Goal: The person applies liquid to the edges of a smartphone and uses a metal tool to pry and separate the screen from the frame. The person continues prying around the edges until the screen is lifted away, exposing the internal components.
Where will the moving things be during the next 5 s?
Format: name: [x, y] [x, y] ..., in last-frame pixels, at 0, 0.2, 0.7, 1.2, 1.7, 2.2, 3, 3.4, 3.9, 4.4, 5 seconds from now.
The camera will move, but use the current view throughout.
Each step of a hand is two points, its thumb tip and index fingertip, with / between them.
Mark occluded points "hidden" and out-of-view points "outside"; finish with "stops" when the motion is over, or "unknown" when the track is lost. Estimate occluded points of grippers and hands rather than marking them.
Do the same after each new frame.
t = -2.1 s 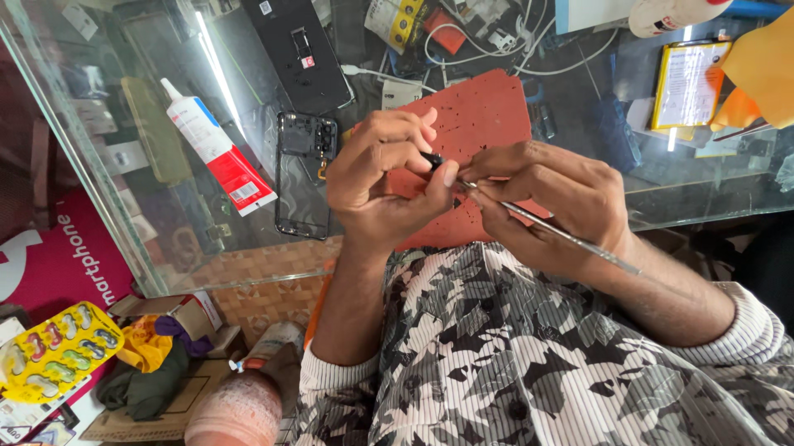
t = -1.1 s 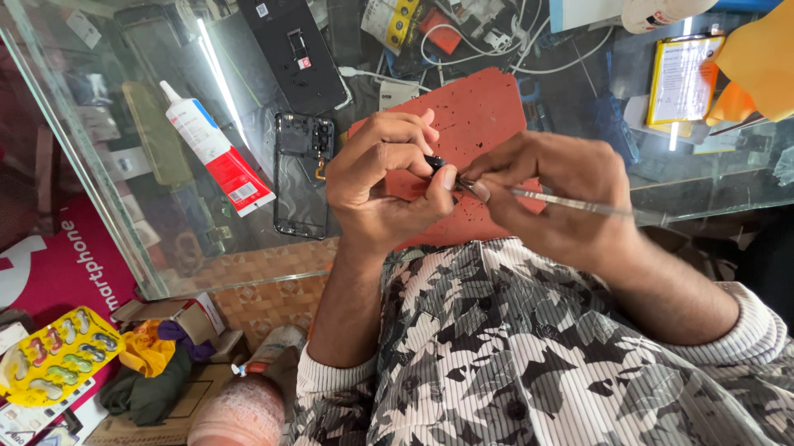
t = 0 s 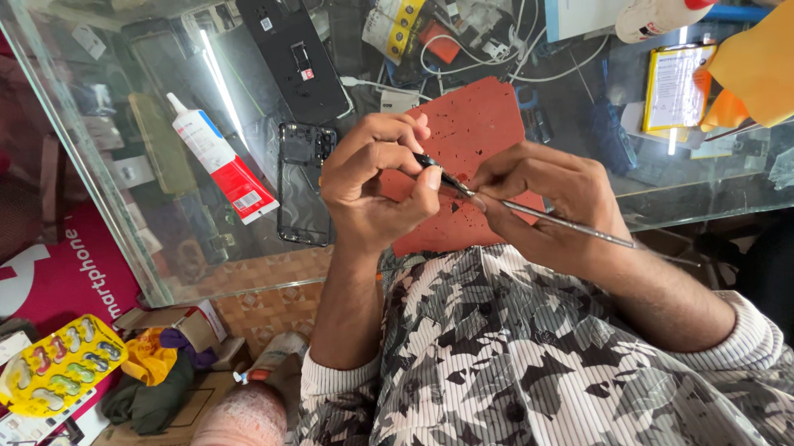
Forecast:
black smartphone with cracked screen: [428, 175] [431, 175] [427, 171] [428, 167] [423, 159] [417, 156] [419, 154] [440, 165] [446, 166] [451, 164] [495, 192]
thin metal pry tool: [573, 225] [561, 189] [560, 189] [560, 211] [560, 229] [544, 219] [549, 206] [587, 143] [585, 167] [586, 163] [664, 234]
left hand: [437, 165]/[415, 167] [458, 163]/[413, 166] [449, 164]/[416, 165] [450, 161]/[419, 160] [435, 150]/[411, 148] [417, 132]/[396, 135] [432, 137]/[408, 137] [460, 151]/[436, 148] [468, 156]/[445, 149] [471, 157]/[448, 149] [545, 223]/[478, 167]
right hand: [483, 206]/[496, 199] [484, 197]/[491, 188] [472, 188]/[481, 185] [471, 193]/[486, 190] [479, 192]/[494, 190] [469, 181]/[485, 183] [462, 176]/[485, 173] [482, 171]/[490, 169] [489, 180]/[495, 179] [495, 182]/[500, 170] [528, 202]/[546, 188]

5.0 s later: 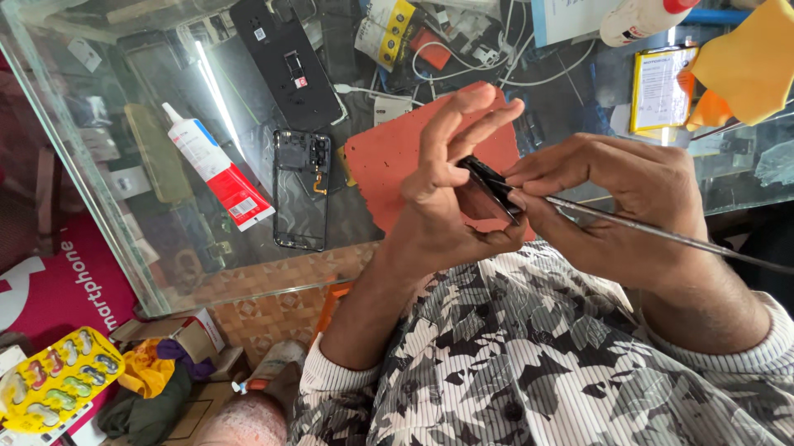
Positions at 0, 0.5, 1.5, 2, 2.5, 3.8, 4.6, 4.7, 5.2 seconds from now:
black smartphone with cracked screen: [486, 193] [502, 207] [468, 235] [464, 231] [448, 192] [391, 186] [397, 190] stops
thin metal pry tool: [651, 230] [652, 225] [601, 147] [580, 144] [604, 182] [523, 223] [519, 248] [530, 226] [535, 243]
left hand: [537, 222]/[469, 168] [547, 240]/[509, 181] [445, 284]/[479, 196] [448, 280]/[471, 180] [405, 200]/[406, 155] [407, 189]/[384, 186] [411, 194]/[398, 188] [412, 196]/[400, 188] [407, 199]/[397, 192]
right hand: [519, 202]/[536, 188] [525, 198]/[542, 186] [521, 193]/[530, 191] [510, 189]/[519, 187] [503, 187]/[527, 182] [450, 209]/[462, 202] [451, 217]/[461, 207] [453, 211]/[464, 202] [458, 221]/[468, 214]

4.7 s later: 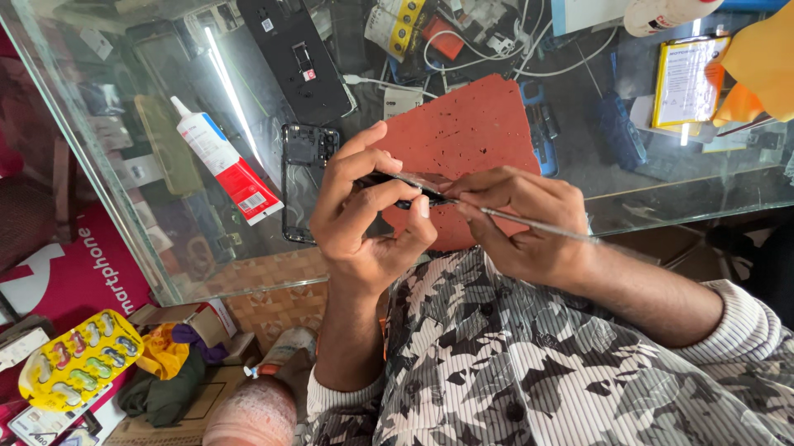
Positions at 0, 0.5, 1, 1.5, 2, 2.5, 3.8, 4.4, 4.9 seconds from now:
black smartphone with cracked screen: [407, 187] [409, 191] [415, 196] [416, 193] [421, 195] [422, 195] [425, 200] [423, 206] [429, 207]
thin metal pry tool: [543, 227] [548, 245] [545, 234] [551, 249] [556, 225] [545, 268] [553, 217] [573, 256] [564, 270]
left hand: [422, 195]/[409, 187] [416, 198]/[406, 190] [426, 204]/[418, 196] [425, 202]/[406, 205] [429, 205]/[417, 204] [427, 208]/[417, 206] [432, 220]/[433, 209] [419, 234]/[421, 221] [438, 237]/[434, 224]
right hand: [463, 210]/[475, 201] [468, 220]/[479, 214] [466, 216]/[477, 210] [474, 224]/[484, 216] [471, 215]/[479, 209] [467, 227]/[477, 222] [471, 218]/[481, 208] [490, 234]/[503, 232] [482, 244]/[494, 237]

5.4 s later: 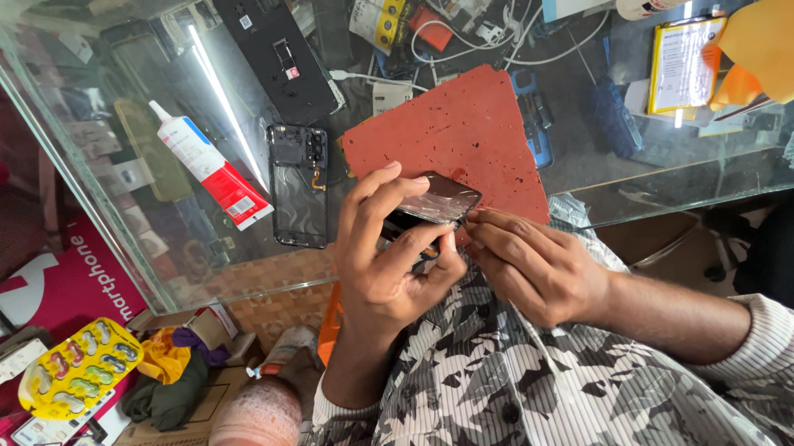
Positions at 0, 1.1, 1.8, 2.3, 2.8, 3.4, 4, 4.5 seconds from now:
black smartphone with cracked screen: [428, 204] [407, 159] [408, 155] [408, 154] [407, 152] [418, 150] [420, 150] [427, 155]
thin metal pry tool: hidden [611, 66] [611, 66] [611, 66] [611, 66] [611, 66] [592, 73] [601, 184]
white oil bottle with red nozzle cap: [651, 5] outside [566, 191] [548, 196] [595, 156] outside outside outside
left hand: [448, 232]/[442, 221] [393, 197]/[391, 197] [395, 193]/[394, 188] [395, 193]/[399, 185] [394, 185]/[396, 179] [416, 190]/[416, 176] [427, 183]/[421, 175] [440, 198]/[431, 190]
right hand: [486, 251]/[488, 244] [669, 32]/outside [544, 210]/[544, 159] [528, 216]/[524, 161] [578, 169]/[583, 121] [662, 8]/outside [591, 103]/[611, 104] [530, 185]/[544, 172]

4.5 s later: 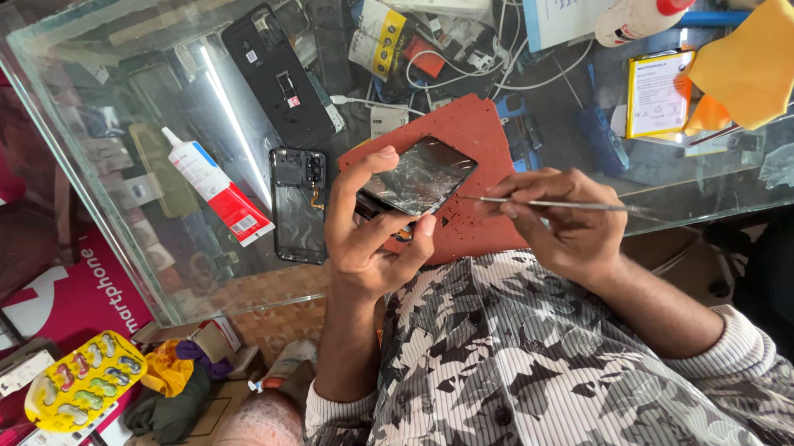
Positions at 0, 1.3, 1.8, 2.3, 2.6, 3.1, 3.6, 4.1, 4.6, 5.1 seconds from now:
black smartphone with cracked screen: [416, 178] [439, 184] [438, 184] [438, 185] [436, 185] [439, 185] [440, 182] stops
thin metal pry tool: [577, 206] hidden [565, 246] [529, 288] [554, 278] [524, 286] [561, 234] [572, 189] [553, 265] [555, 237]
left hand: [429, 218]/[420, 211] [465, 219]/[455, 213] [470, 217]/[446, 217] [476, 218]/[434, 230] [471, 221]/[425, 234] [480, 221]/[434, 231] [462, 217]/[421, 230] [459, 218]/[426, 231] [459, 216]/[432, 225] [464, 213]/[434, 228]
right hand: [514, 205]/[526, 194] [486, 242]/[495, 237] [511, 217]/[514, 224] [491, 236]/[506, 241] [499, 226]/[512, 235] [486, 222]/[498, 227] [495, 196]/[507, 203] [501, 185]/[514, 185] [503, 210]/[507, 218] [491, 188]/[499, 193]

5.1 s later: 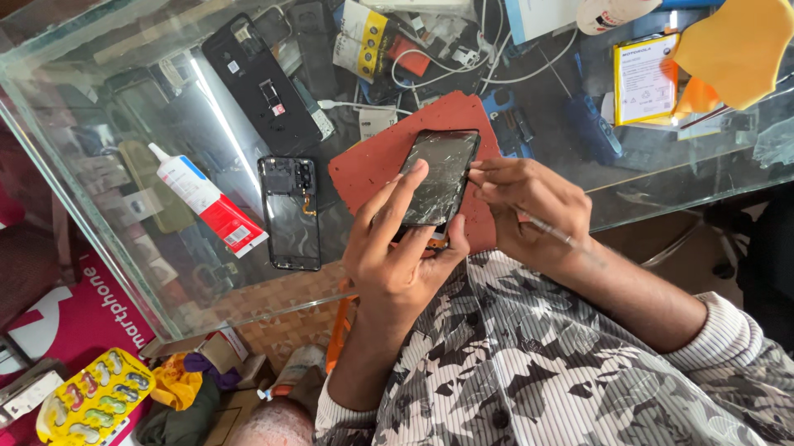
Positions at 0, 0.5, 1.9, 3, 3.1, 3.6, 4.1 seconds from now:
black smartphone with cracked screen: [435, 180] [437, 179] [442, 177] [424, 173] [414, 173] [404, 169] [391, 165]
thin metal pry tool: [548, 229] [559, 166] [535, 250] [579, 219] [607, 225] [544, 120] [443, 116]
left hand: [456, 211]/[427, 228] [457, 214]/[433, 223] [464, 211]/[444, 211] [431, 217]/[424, 194] [420, 217]/[412, 201] [388, 228]/[376, 228] [368, 207]/[364, 203]
right hand: [482, 184]/[490, 189] [486, 170]/[494, 163] [489, 195]/[501, 202] [509, 184]/[521, 192] [531, 185]/[541, 193] [474, 127]/[483, 113] [402, 125]/[389, 97]

